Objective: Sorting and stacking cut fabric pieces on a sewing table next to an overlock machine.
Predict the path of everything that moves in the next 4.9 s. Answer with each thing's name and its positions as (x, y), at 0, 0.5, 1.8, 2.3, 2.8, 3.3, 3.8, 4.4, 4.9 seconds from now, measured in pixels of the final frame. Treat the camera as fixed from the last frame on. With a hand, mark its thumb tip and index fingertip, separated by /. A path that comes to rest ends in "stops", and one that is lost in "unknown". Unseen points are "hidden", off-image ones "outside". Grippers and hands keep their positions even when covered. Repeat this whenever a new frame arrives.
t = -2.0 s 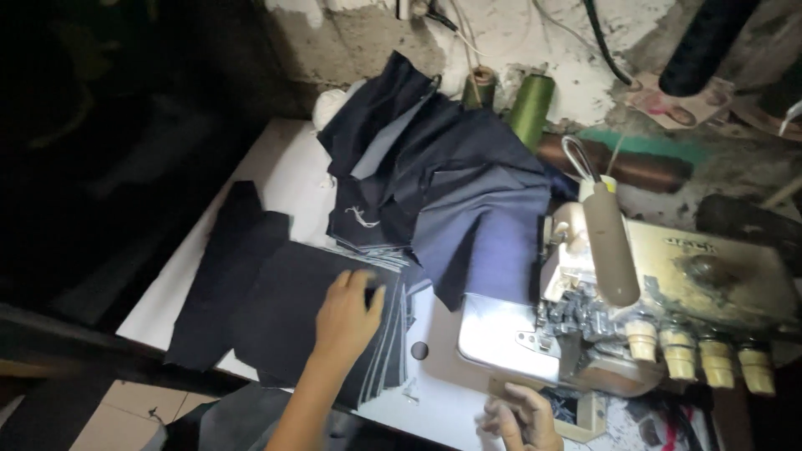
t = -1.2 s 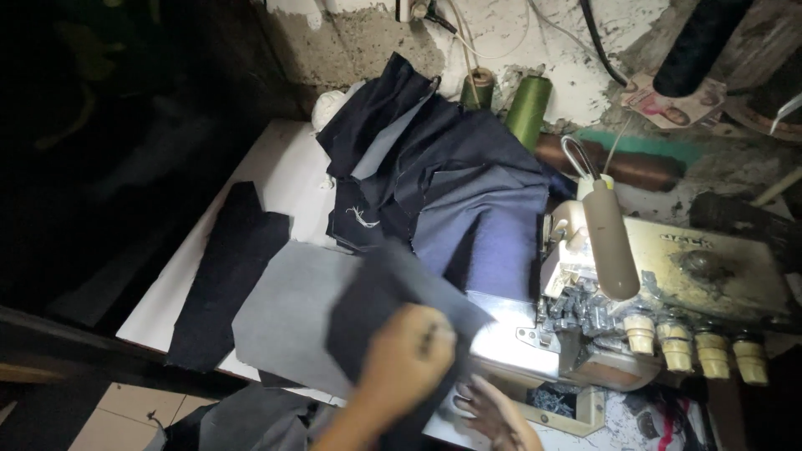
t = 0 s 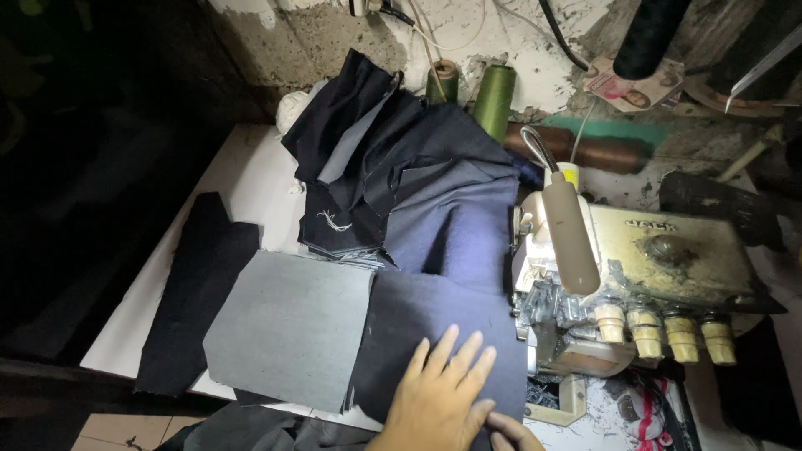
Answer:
dark denim pocket piece: (439, 351) (439, 299) (450, 256) (450, 256) (450, 256) (450, 256) (450, 256) hidden hidden
dark denim pocket piece: (291, 328) (291, 328) (278, 333) (319, 400) (449, 386) (442, 380) (452, 335) (462, 245) (459, 253)
left hand: (491, 402)/(492, 351) (502, 318)/(495, 271) (327, 424)/(326, 387) (299, 427)/(323, 430) (500, 337)/(492, 315) (506, 366)/(490, 376) (503, 356)/(496, 295) (464, 224)/(473, 198) (338, 315)/(336, 305)
right hand: (495, 433)/(488, 413) (515, 383)/(515, 354) (510, 405)/(506, 389) (492, 430)/(481, 406) (480, 447)/(485, 409) (500, 448)/(485, 428) (505, 408)/(501, 378) (509, 403)/(523, 370) (532, 406)/(546, 387)

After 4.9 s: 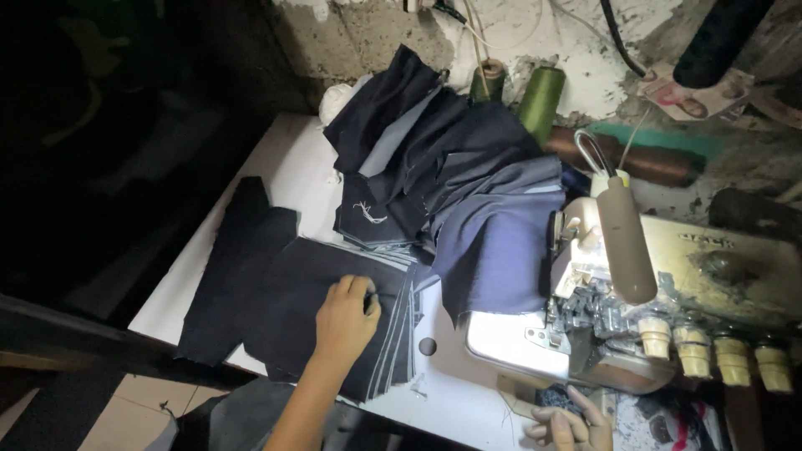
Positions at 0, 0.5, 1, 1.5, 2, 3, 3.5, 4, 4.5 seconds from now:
dark denim pocket piece: (320, 313) (434, 340) (473, 378) (482, 356) (494, 251) stops
dark denim pocket piece: hidden (325, 313) (325, 313) (325, 313) (325, 313) (322, 316) (329, 318) (459, 383) (468, 377)
left hand: (371, 304)/(369, 293) (472, 362)/(474, 359) (534, 396)/(542, 355) (527, 390)/(526, 338) (525, 258)/(526, 224) (346, 406)/(348, 378) (336, 375)/(354, 372) (524, 349)/(519, 342) (520, 375)/(546, 353)
right hand: (560, 411)/(575, 394) (504, 389)/(506, 390) (522, 449)/(530, 415) (526, 433)/(515, 409) (528, 395)/(529, 365) (536, 423)/(546, 402) (522, 430)/(514, 410) (502, 448)/(523, 404) (510, 449)/(515, 418)

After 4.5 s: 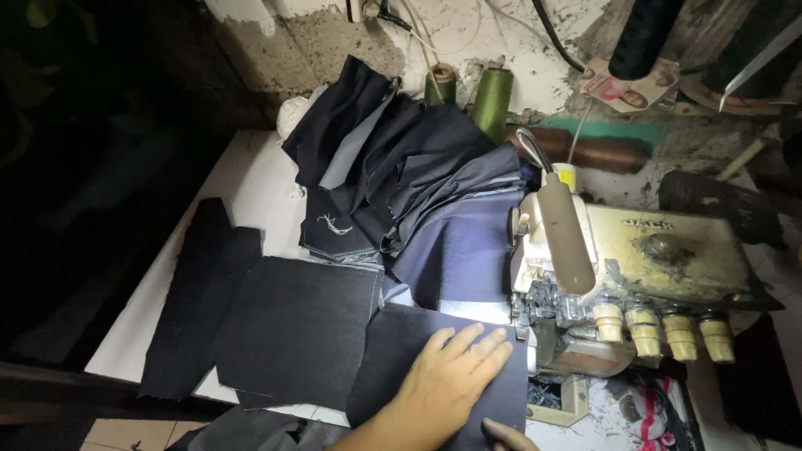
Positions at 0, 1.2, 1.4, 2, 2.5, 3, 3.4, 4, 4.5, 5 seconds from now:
dark denim pocket piece: (439, 378) (459, 258) (455, 244) (459, 255) (459, 255) (459, 255) (459, 255) hidden hidden hidden
dark denim pocket piece: (298, 330) (298, 330) (298, 330) (278, 337) (382, 351) (439, 380) (441, 363) (446, 273) (463, 257) (430, 241)
bunch of dark denim pieces: (424, 157) (424, 157) (424, 157) (424, 157) (424, 157) (424, 157) (424, 157) (424, 157) (425, 163) (397, 84)
left hand: (483, 372)/(507, 347) (497, 272)/(492, 232) (482, 244)/(485, 211) (332, 304)/(328, 300) (417, 357)/(421, 344) (483, 384)/(492, 351) (488, 406)/(489, 362) (495, 282)/(490, 239) (456, 220)/(422, 168) (369, 129)/(381, 68)
right hand: (489, 444)/(492, 413) (506, 383)/(509, 349) (501, 388)/(506, 352) (497, 416)/(506, 390) (459, 450)/(463, 393) (496, 444)/(502, 410) (495, 441)/(489, 414) (502, 389)/(502, 354) (504, 407)/(512, 386) (503, 406)/(508, 386)

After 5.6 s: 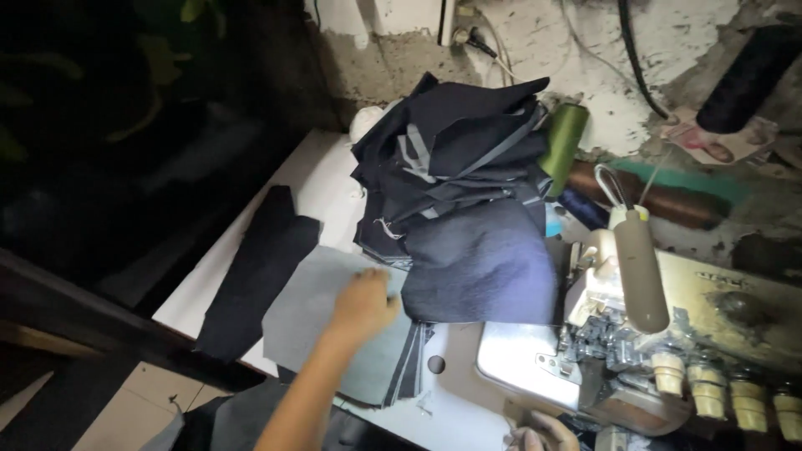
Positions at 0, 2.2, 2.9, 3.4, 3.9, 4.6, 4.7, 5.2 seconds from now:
dark denim pocket piece: (328, 319) (492, 373) (498, 294) (513, 269) stops
dark denim pocket piece: hidden (343, 318) (343, 318) (343, 318) (333, 320) (460, 364) (469, 390) (479, 395)
left hand: (393, 289)/(390, 266) (521, 418)/(536, 389) (531, 319)/(542, 286) (413, 291)/(412, 276) (389, 324)/(382, 302) (494, 391)/(502, 381) (515, 405)/(534, 392) (531, 412)/(549, 381)

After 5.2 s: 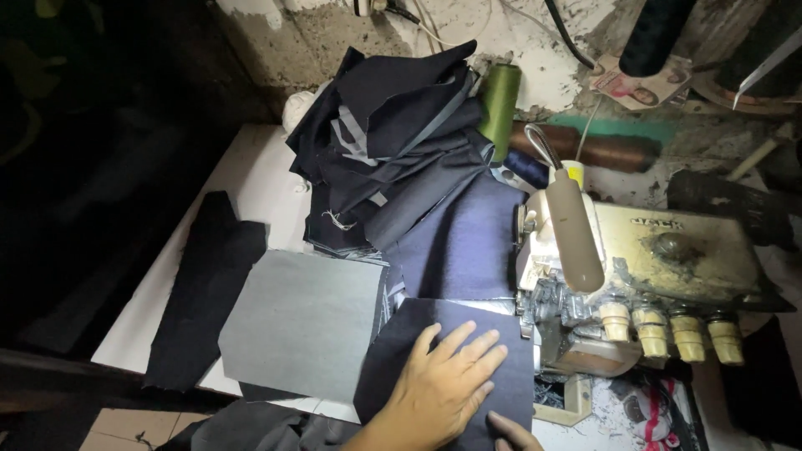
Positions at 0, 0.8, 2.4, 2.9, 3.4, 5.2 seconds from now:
dark denim pocket piece: (445, 373) (457, 237) (455, 236) (455, 236) (455, 236) hidden
dark denim pocket piece: (302, 323) (302, 323) (326, 435) (449, 375) (449, 361) (455, 243)
dark denim pocket piece: hidden hidden (306, 318) (306, 318) (306, 318) (324, 322)
left hand: (490, 385)/(504, 351) (479, 239)/(482, 209) (346, 413)/(357, 419) (495, 321)/(490, 301) (485, 344)/(487, 340) (323, 324)/(337, 307)
right hand: (500, 441)/(489, 419) (506, 395)/(510, 365) (490, 445)/(487, 404) unknown

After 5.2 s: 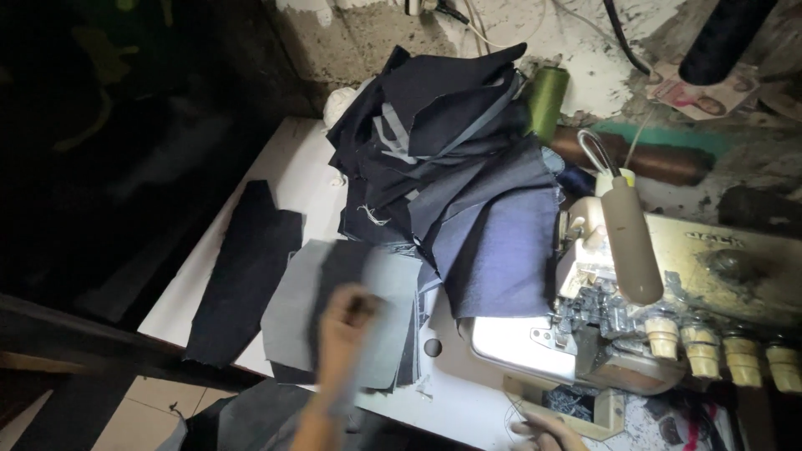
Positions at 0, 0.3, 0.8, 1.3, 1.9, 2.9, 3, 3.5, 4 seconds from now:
dark denim pocket piece: (363, 313) (474, 369) (477, 371) (486, 340) (501, 246) stops
dark denim pocket piece: (294, 307) (294, 307) (294, 307) (294, 307) (294, 307) (363, 367) (374, 430) (492, 387) (487, 347)
left hand: (363, 315)/(376, 300) (515, 383)/(536, 361) (526, 380)/(542, 344) (532, 388)/(530, 337) (522, 246)/(525, 217) (355, 376)/(369, 380) (402, 391)/(413, 404) (541, 332)/(537, 310) (535, 377)/(538, 337)

